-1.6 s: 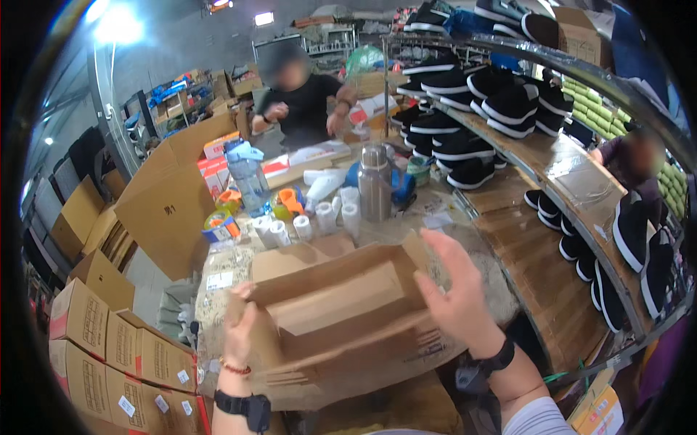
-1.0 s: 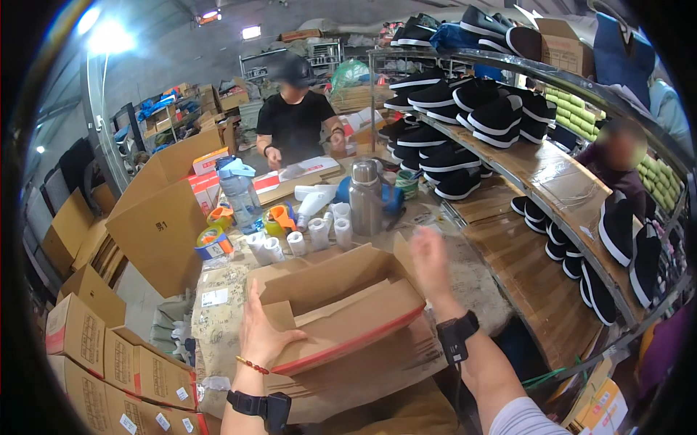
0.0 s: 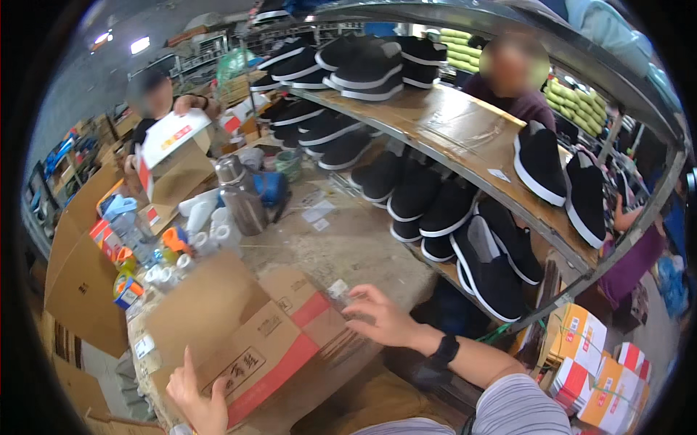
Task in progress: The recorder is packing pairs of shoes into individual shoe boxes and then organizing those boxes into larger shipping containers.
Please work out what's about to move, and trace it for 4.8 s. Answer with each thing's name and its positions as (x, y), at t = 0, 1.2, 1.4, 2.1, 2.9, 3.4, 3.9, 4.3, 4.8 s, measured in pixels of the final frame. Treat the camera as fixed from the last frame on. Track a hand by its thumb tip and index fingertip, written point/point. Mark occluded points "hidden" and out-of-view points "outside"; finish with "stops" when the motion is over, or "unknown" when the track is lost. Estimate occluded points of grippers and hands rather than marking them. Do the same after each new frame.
brown shoe box with red stripe: (242, 343) (233, 339) (234, 340) (239, 342) (223, 336) (223, 336) (223, 336) (228, 331) (237, 340)
black slip-on shoe with white sole edge: (486, 270) (478, 261) (479, 260) (512, 274) (357, 326) (241, 340) (222, 366) (222, 366) hidden
black slip-on shoe with white sole edge: (512, 241) (497, 235) (497, 233) (530, 239) (441, 326) (336, 334) (262, 270) (227, 323) hidden
left hand: (227, 382)/(199, 353) (268, 372)/(248, 354) (270, 372)/(249, 354) (268, 374)/(249, 354) (312, 390)/(292, 352) (229, 376)/(216, 362) (176, 381)/(163, 373) (215, 365)/(175, 338) (222, 388)/(206, 355)
right hand: (353, 326)/(349, 312) (501, 250)/(507, 242) (501, 248)/(507, 238) (531, 237)/(537, 235) (394, 304)/(391, 299) (332, 313)/(306, 306) (234, 286)/(223, 270) (270, 254)/(266, 246) (295, 296)/(262, 269)

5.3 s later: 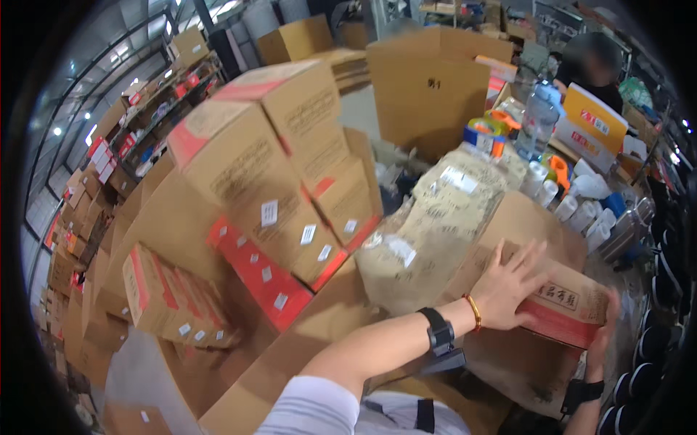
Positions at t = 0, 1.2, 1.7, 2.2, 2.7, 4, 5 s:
brown shoe box with red stripe: (550, 296) (210, 289) (249, 259) (248, 279) stops
white roll of labels: hidden hidden hidden (565, 209) (565, 209) (530, 347) (506, 321)
small white label sticker: hidden hidden hidden hidden hidden (520, 336) (279, 311)
left hand: (526, 321)/(552, 271) (220, 332)/(233, 312) (264, 282)/(279, 274) (482, 303)/(493, 264) (461, 303)/(456, 276) (509, 334)/(511, 325) (302, 327)/(282, 312)
right hand: (601, 329)/(609, 295) (420, 375)/(428, 338) (428, 377)/(433, 352) (570, 278)/(571, 270) (555, 251)/(562, 239) (525, 357)/(536, 340) (522, 332)/(515, 324)

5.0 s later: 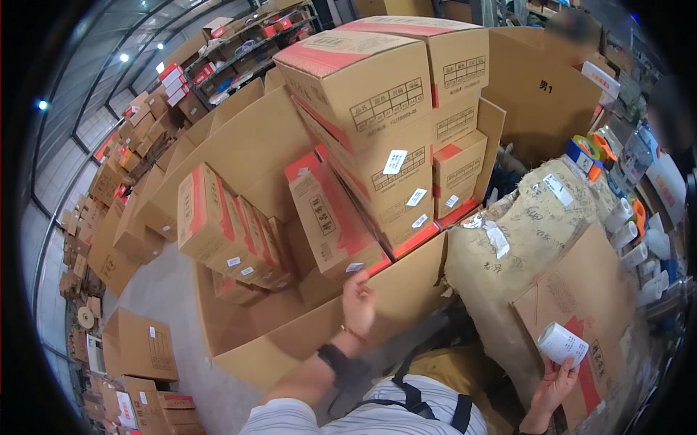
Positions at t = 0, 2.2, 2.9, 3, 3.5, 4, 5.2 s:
brown shoe box with red stripe: (583, 315) (583, 315) (582, 323) (577, 327) (590, 339) (596, 348) (577, 359)
white roll of labels: (562, 345) (631, 304) (646, 276) stops
left hand: (373, 290)/(358, 270) (423, 306)/(425, 303) (521, 316)/(533, 286) (522, 314)/(534, 285) (520, 299)/(542, 266) (583, 278)/(595, 240) (579, 332)/(604, 310)
right hand: (573, 360)/(570, 350) (632, 311)/(633, 307) (629, 341)/(639, 337) (605, 389)/(613, 388) (568, 424)/(589, 426) unknown

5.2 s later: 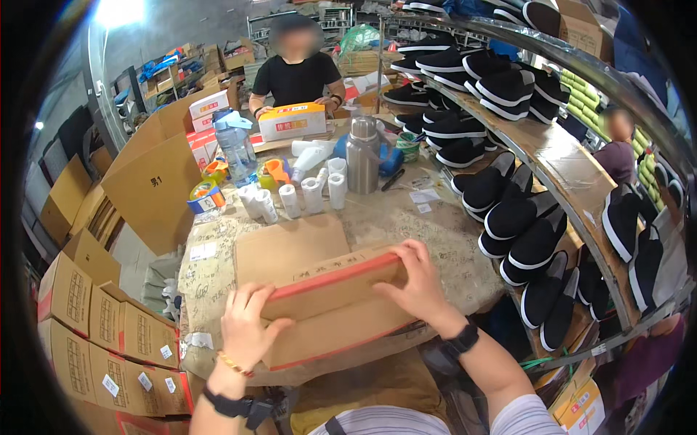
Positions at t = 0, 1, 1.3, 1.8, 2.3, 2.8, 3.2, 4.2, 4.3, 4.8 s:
brown shoe box with red stripe: (332, 310) (299, 261) stops
black slip-on shoe with white sole edge: (516, 215) (516, 215) (516, 215) (516, 215) (516, 215) (516, 215) (516, 215) (494, 236) (475, 268) (332, 278)
black slip-on shoe with white sole edge: (537, 241) (537, 241) (537, 241) (537, 241) (537, 241) (537, 241) (537, 241) (518, 256) (509, 251) (423, 258)
left hand: (278, 324)/(265, 293) (264, 414)/(269, 365) outside outside outside outside (201, 423)/(201, 392) (344, 298)/(343, 281) (376, 303)/(379, 284) (311, 300)/(315, 284)
right hand: (380, 286)/(394, 252) outside outside outside outside outside outside (516, 225)/(510, 224) (498, 245)/(492, 237) (430, 251)/(408, 242)

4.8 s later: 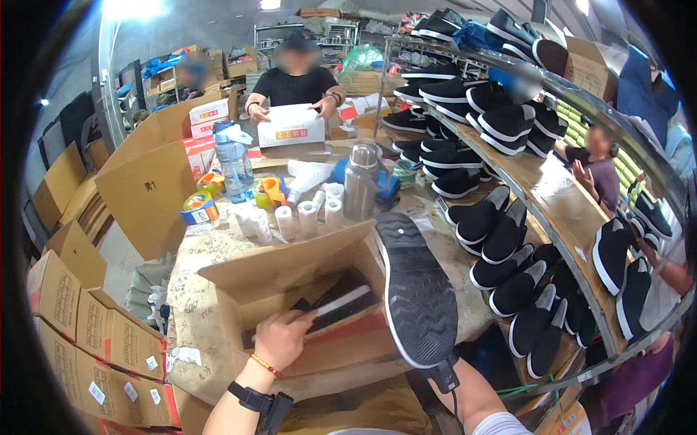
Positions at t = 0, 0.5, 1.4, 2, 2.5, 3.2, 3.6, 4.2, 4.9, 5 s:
brown shoe box with red stripe: (300, 291) (290, 285) (309, 300) (317, 331) hidden hidden hidden hidden hidden hidden
brown shoe box with red stripe: (338, 346) (338, 346) (338, 346) (338, 346) (338, 346) (338, 346) (338, 346) (313, 310) (282, 322) (269, 297)
black slip-on shoe with white sole edge: (327, 307) (298, 316) hidden hidden hidden hidden hidden hidden hidden hidden
black slip-on shoe with white sole edge: (417, 291) (298, 238) hidden hidden hidden hidden hidden hidden hidden hidden
left hand: (305, 326)/(310, 311) (229, 303)/(229, 273) (275, 336)/(275, 290) (266, 381)/(244, 346) unknown
right hand: (424, 286)/(404, 276) (342, 270)/(337, 265) (355, 313)/(325, 275) (378, 329)/(370, 299) outside (261, 431)/(249, 413) (264, 433)/(249, 421) (390, 350)/(398, 329) (397, 300)/(385, 280) (360, 311)/(345, 296)

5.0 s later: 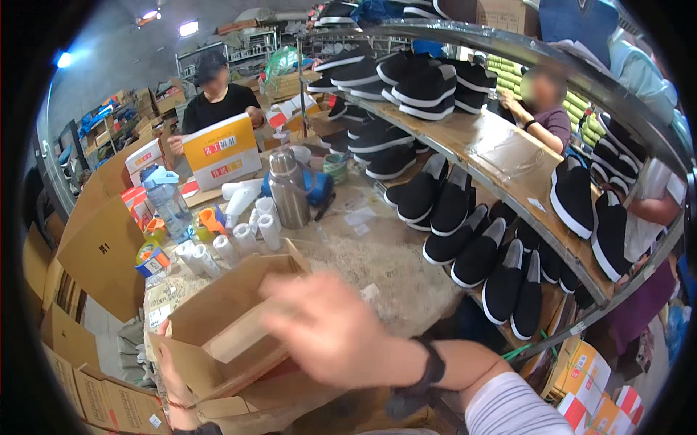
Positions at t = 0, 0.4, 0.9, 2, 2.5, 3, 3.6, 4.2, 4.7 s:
brown shoe box with red stripe: (234, 326) (264, 321) (272, 341) (241, 311) (233, 329) (233, 329) (248, 309) (269, 322) (292, 329)
black slip-on shoe with white sole edge: (420, 190) (420, 190) (420, 190) (393, 268) (262, 299) (230, 360) (230, 360) hidden hidden
black slip-on shoe with white sole edge: (451, 202) (451, 202) (451, 202) (436, 232) (379, 316) (324, 277) (253, 316) hidden hidden
left hand: (162, 346)/(166, 325) (223, 355)/(184, 314) (221, 355)/(192, 322) (249, 373)/(236, 352) (239, 349)/(216, 326) (164, 343)/(150, 335) (223, 340)/(173, 319) (255, 373)/(233, 321) (273, 391)/(271, 375)
right hand: (296, 331)/(274, 320) (298, 286)/(290, 275) (306, 305)/(299, 272) (430, 259)/(421, 254) (365, 314)/(352, 321) (288, 295)/(284, 272) (304, 269)/(301, 258) (317, 327)/(275, 294) (346, 293)/(333, 289)

